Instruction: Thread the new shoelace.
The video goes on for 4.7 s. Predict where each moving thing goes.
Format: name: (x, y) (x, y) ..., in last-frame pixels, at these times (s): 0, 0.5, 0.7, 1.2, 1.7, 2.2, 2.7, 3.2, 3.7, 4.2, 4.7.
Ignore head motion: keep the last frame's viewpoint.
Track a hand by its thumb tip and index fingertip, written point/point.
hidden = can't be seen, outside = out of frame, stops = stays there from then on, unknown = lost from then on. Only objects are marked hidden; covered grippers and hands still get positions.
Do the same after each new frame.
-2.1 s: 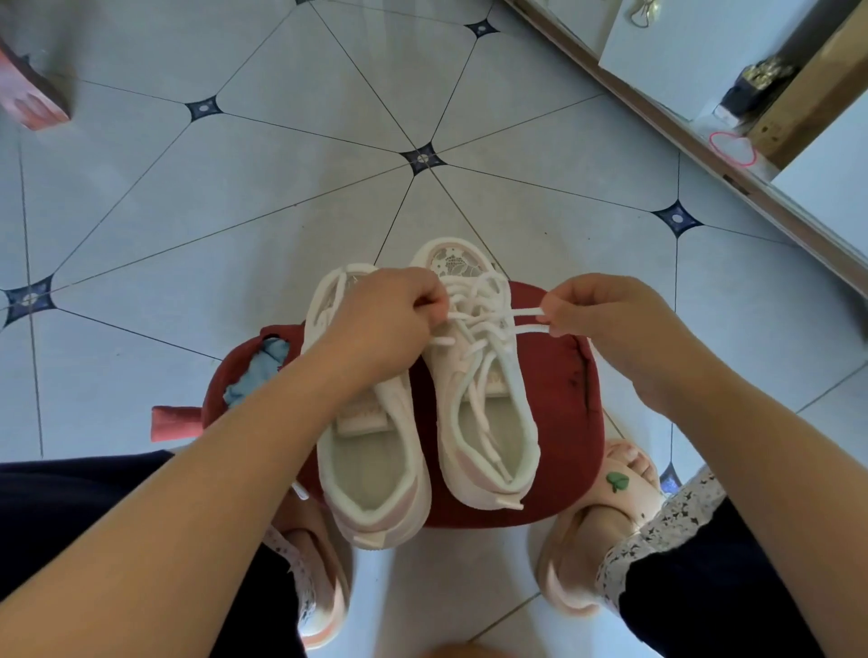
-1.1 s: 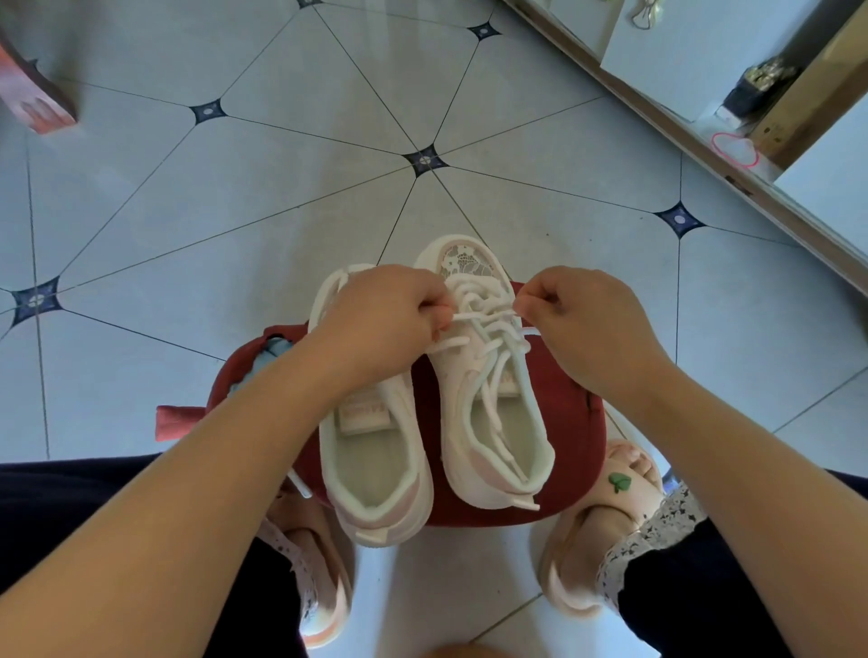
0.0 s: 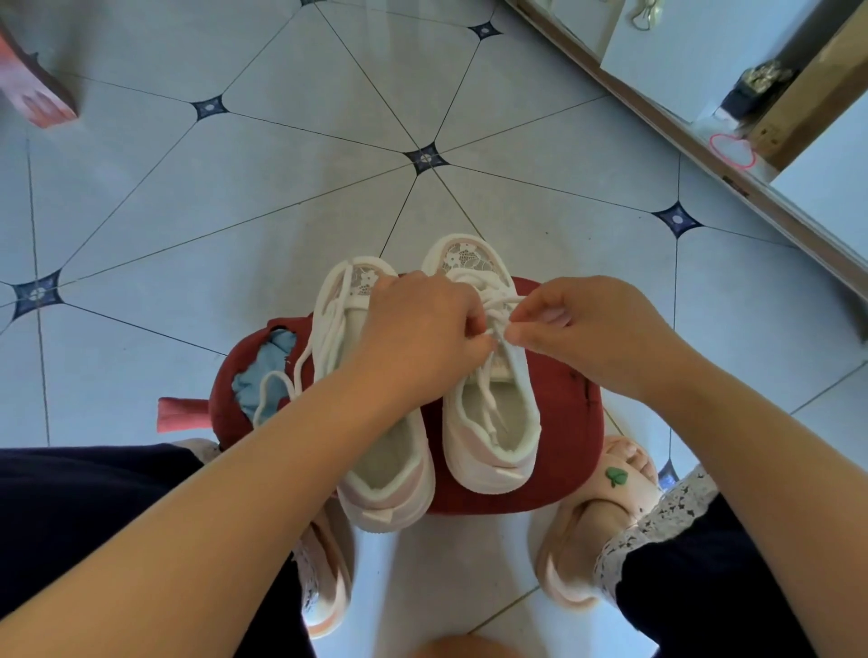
white shoelace: (494, 317) (488, 321) (489, 313) (484, 314) (487, 319) (477, 312) (483, 317) (484, 312) (480, 317) (490, 333) (480, 291)
left hand: (507, 317)/(491, 327) (449, 322)/(451, 327) (480, 293)/(469, 297) (456, 315)/(453, 317) (495, 293)/(484, 279) (425, 282)/(425, 306) (475, 284)/(470, 294) (481, 290)/(465, 294) (428, 277)/(436, 301) (479, 322)/(477, 305) (453, 293)/(457, 308)
right hand: (500, 326)/(506, 327) (526, 318)/(540, 325) (515, 303)/(520, 307) (536, 305)/(523, 316) (495, 298)/(483, 285) (568, 285)/(551, 291) (501, 299)/(494, 299) (500, 287)/(488, 277) (521, 298)/(514, 299) (500, 323)/(489, 316) (503, 302)/(507, 303)

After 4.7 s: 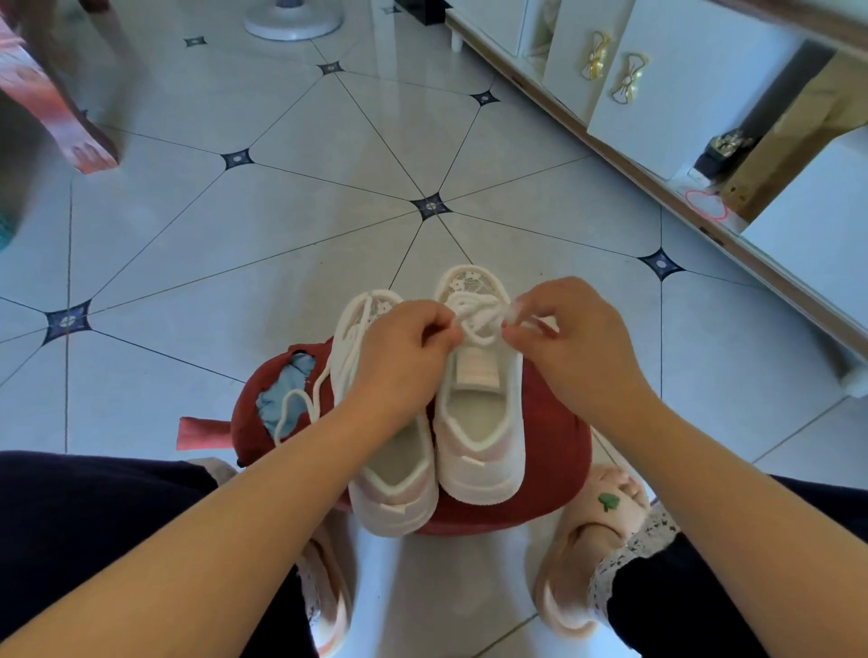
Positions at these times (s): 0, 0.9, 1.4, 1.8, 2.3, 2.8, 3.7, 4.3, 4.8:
white sneaker with lace-pattern toe: (477, 380) (508, 387) (497, 386) (500, 391) (493, 395) stops
white shoelace: (480, 317) (514, 318) (523, 339) (509, 349) (502, 368) (485, 354) (492, 374) (487, 359) (489, 365)
left hand: (457, 319)/(461, 332) (477, 308)/(498, 284) (499, 343)/(513, 331) (500, 353)/(502, 303) (490, 352)/(499, 313) (476, 358)/(466, 334) (459, 367)/(459, 343) (472, 362)/(475, 319) (450, 369)/(467, 353)
right hand: (500, 327)/(503, 327) (543, 316)/(541, 309) (548, 318)/(547, 310) (543, 355)/(557, 367) (519, 412)/(552, 431) (482, 372)/(470, 336) (529, 424)/(566, 447) (488, 365)/(501, 340) (521, 363)/(520, 354)

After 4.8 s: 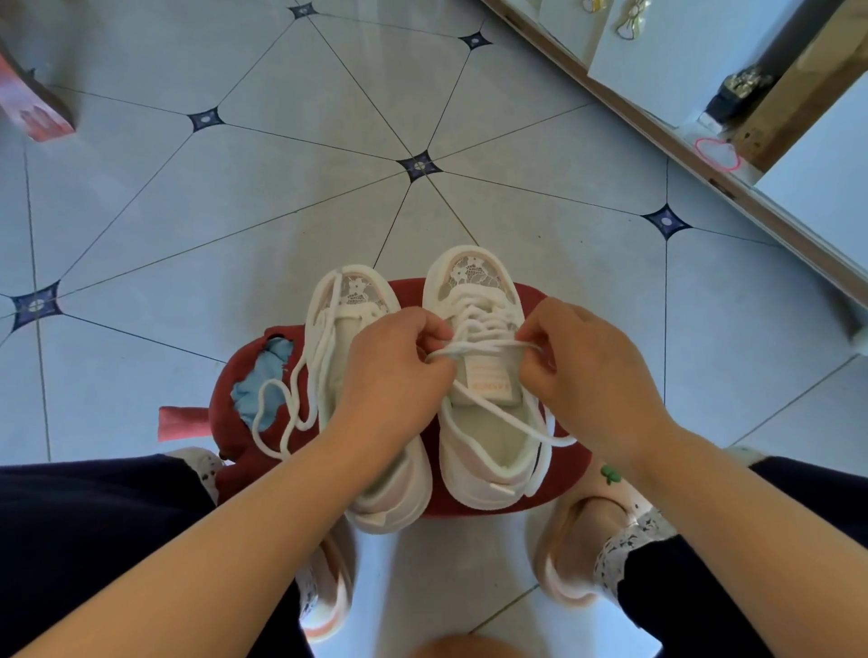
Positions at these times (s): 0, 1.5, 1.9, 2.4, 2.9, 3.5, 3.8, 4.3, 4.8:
white sneaker with lace-pattern toe: (484, 377) (484, 380) (487, 382) (489, 383) (492, 389) (498, 388) (498, 388) stops
white shoelace: (483, 346) (477, 341) (482, 341) (489, 342) (510, 348) (516, 352) (514, 361) (499, 348) (497, 349)
left hand: (440, 351)/(458, 334) (461, 351)/(456, 317) (467, 352)/(465, 320) (461, 344)/(456, 324) (489, 339)/(507, 322) (517, 340)/(507, 335) (505, 369)/(501, 377) (499, 336)/(487, 315) (463, 347)/(465, 334)
right hand: (520, 342)/(518, 333) (490, 322)/(497, 326) (494, 322)/(485, 308) (527, 329)/(530, 334) (499, 374)/(521, 332) (522, 365)/(533, 318) (530, 364)/(543, 319) (491, 349)/(512, 334) (528, 340)/(536, 325)

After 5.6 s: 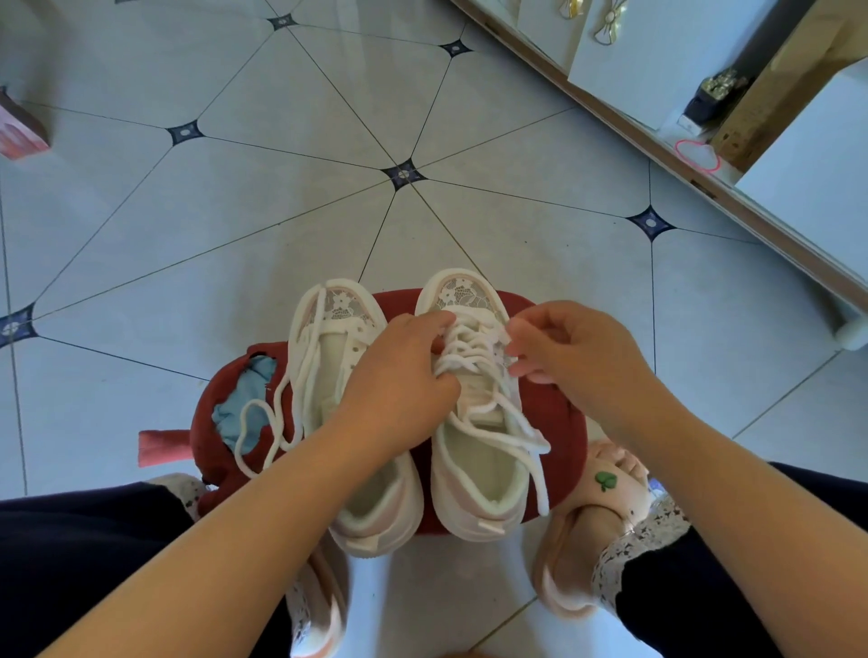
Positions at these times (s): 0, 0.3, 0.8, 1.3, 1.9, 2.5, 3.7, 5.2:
left hand: (450, 364)/(466, 307) (448, 366)/(464, 300) (445, 371)/(463, 307) (474, 373)/(495, 326) (476, 329)/(485, 324) (473, 333)/(476, 346) (450, 345)/(456, 339) (432, 320)/(437, 304)
right hand: (499, 327)/(500, 334) (498, 338)/(483, 323) (504, 316)/(495, 315) (506, 332)/(498, 337) (506, 311)/(498, 323) (501, 310)/(495, 327) (491, 317)/(486, 323) (486, 334)/(487, 337)

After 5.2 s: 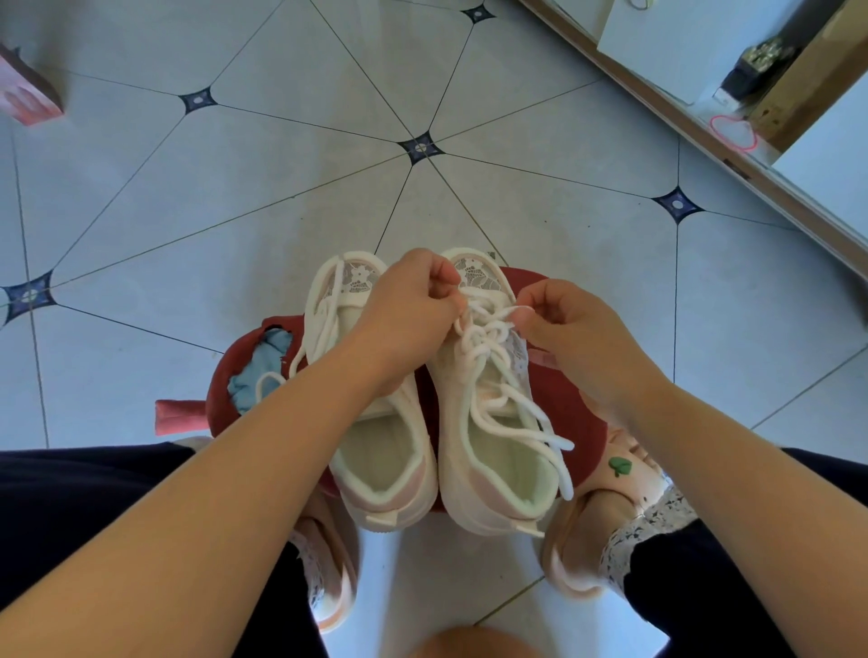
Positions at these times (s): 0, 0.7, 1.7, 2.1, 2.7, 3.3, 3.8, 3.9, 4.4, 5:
white sneaker with lace-pattern toe: (488, 388) (490, 392) (485, 397) (489, 400) (487, 411) (489, 393) stops
left hand: (452, 297)/(460, 279) (449, 301)/(453, 286) (446, 303)/(450, 293) (452, 309)/(459, 298) (453, 309)/(463, 299) (441, 317)/(447, 290) (460, 321)/(459, 300) (465, 333)/(463, 303) (451, 310)/(461, 295) (462, 311)/(472, 304)
right hand: (508, 312)/(510, 315) (527, 329)/(525, 322) (521, 302)/(514, 303) (502, 338)/(500, 335) (499, 337)/(492, 354) (520, 335)/(517, 335) (492, 332)/(478, 333) (493, 329)/(485, 332) (485, 351)/(484, 352) (514, 329)/(509, 327)

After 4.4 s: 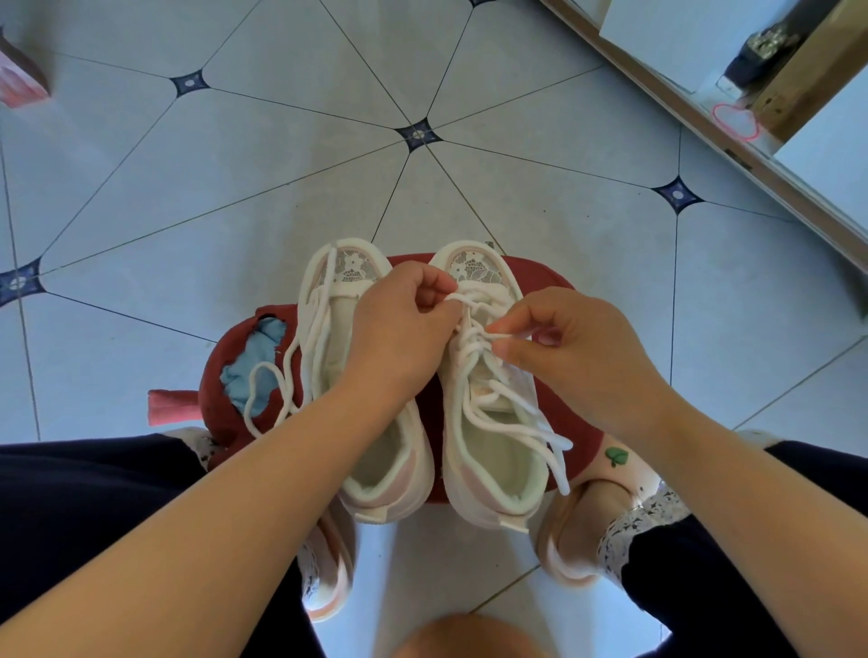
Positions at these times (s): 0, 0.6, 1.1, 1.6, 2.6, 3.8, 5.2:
white shoelace: (477, 341) (488, 337) (496, 336) (498, 334) (508, 338) (489, 327) (484, 323)
left hand: (449, 299)/(459, 282) (460, 300)/(471, 292) (470, 297)/(478, 298) (470, 307)/(472, 303) (485, 312)/(493, 307) (483, 280)/(478, 289) (470, 294)/(478, 299)
right hand: (484, 340)/(484, 341) (513, 318)/(509, 316) (533, 287)/(517, 284) (534, 285)/(519, 292) (520, 282)/(520, 298) (511, 315)/(469, 287) (495, 283)/(487, 274)

